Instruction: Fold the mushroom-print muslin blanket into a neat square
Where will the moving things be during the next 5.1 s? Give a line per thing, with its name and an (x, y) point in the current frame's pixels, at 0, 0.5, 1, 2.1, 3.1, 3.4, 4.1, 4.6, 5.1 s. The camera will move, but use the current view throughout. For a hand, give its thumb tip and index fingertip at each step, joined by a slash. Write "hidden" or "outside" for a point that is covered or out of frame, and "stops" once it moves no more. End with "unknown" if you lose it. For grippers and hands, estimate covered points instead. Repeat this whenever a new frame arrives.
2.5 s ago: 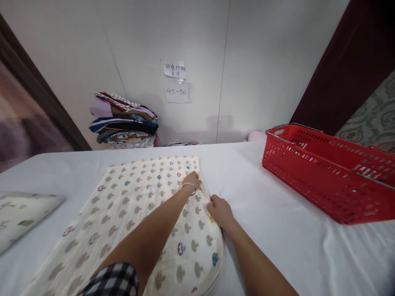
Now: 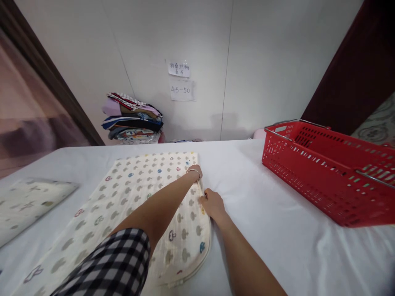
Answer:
mushroom-print muslin blanket: (137, 204) (138, 205) (137, 205) (137, 204) (139, 206) (140, 206) (143, 202) (145, 199) (145, 197)
right hand: (203, 198)/(204, 198) (203, 198)/(204, 198) (204, 198)/(204, 199) (204, 197)/(204, 198) (206, 198)/(206, 200) (206, 199)/(206, 201) (200, 191)/(204, 196) (200, 166)/(198, 167) (198, 164)/(197, 163)

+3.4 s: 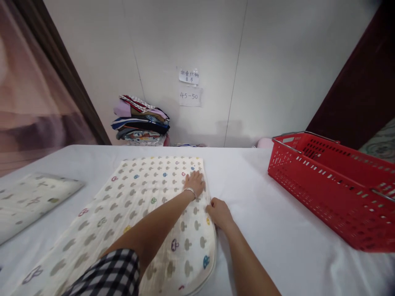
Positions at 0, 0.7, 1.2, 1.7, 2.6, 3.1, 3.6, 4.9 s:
mushroom-print muslin blanket: (143, 210) (146, 205) (148, 202) stops
right hand: (210, 207)/(210, 209) (205, 198)/(209, 204) (205, 172)/(203, 173) (203, 170)/(202, 169) (203, 168)/(204, 165) (203, 168)/(205, 163) (203, 164)/(205, 158) (195, 165)/(197, 160)

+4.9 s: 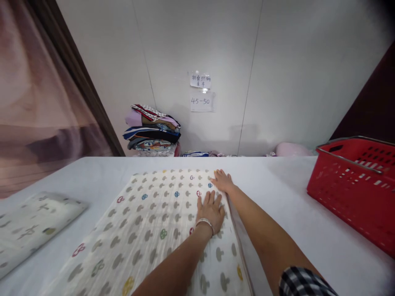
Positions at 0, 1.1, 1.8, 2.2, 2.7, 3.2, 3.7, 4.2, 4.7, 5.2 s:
mushroom-print muslin blanket: (162, 226) (148, 268) (144, 291) (143, 290) (146, 282) (145, 283) (138, 288) (151, 278) (162, 276) (150, 291)
left hand: (223, 206)/(220, 195) outside/(176, 259) outside outside outside outside outside outside outside outside
right hand: (212, 179)/(214, 172) outside outside outside outside outside outside outside outside outside

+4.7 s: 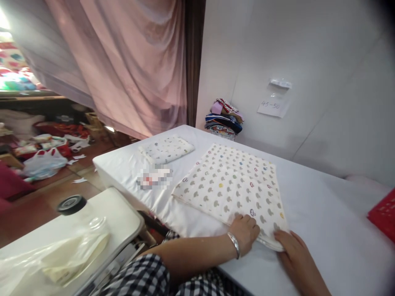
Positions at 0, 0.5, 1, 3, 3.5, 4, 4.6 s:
mushroom-print muslin blanket: (234, 187) (233, 186) (233, 185) (222, 204) (232, 178) (229, 182) (229, 180)
left hand: (253, 238)/(255, 233) (198, 201)/(202, 199) (175, 193)/(183, 185) unknown
right hand: (283, 249)/(273, 239) (283, 251)/(273, 238) (282, 249)/(271, 235) (311, 286)/(303, 285) (277, 170)/(277, 172) (270, 172)/(270, 173) (268, 171)/(268, 169)

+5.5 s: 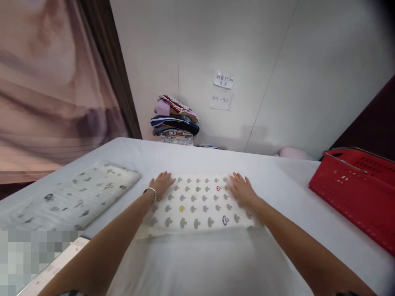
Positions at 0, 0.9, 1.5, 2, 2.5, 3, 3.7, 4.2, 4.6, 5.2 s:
mushroom-print muslin blanket: (201, 203) (204, 202) (201, 201) (230, 228) (238, 228) (237, 225) (239, 225) (237, 226) (234, 228) (238, 231)
left hand: (173, 181)/(171, 174) (145, 216)/(140, 215) (151, 209)/(145, 213) (186, 271)/(172, 246) (177, 247)/(171, 237) (177, 209)/(172, 208) (183, 212)/(184, 207) (175, 209)/(175, 212) (176, 207)/(173, 214) (176, 237)/(173, 238)
right hand: (229, 188)/(230, 179) (259, 212)/(259, 212) (252, 206)/(253, 208) (288, 216)/(288, 211) (241, 227)/(237, 212) (239, 228)/(237, 214) (240, 224)/(238, 211) (240, 225)/(238, 212) (242, 226)/(239, 214) (246, 272)/(238, 250)

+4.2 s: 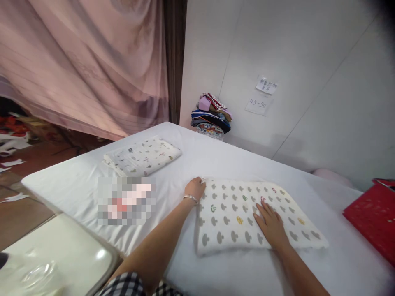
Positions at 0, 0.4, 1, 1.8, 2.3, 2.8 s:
mushroom-print muslin blanket: (254, 215) (252, 215) (256, 216) (260, 220) (261, 222) (256, 218)
left hand: (205, 184)/(203, 186) (206, 183)/(202, 187) (204, 203)/(201, 203) (213, 240)/(204, 242) (208, 217)/(203, 222) (206, 188)/(198, 185)
right hand: (256, 216)/(256, 206) (259, 217)/(257, 208) (256, 249)/(252, 232) (273, 249)/(260, 233) (259, 247)/(249, 227) (242, 235)/(237, 223)

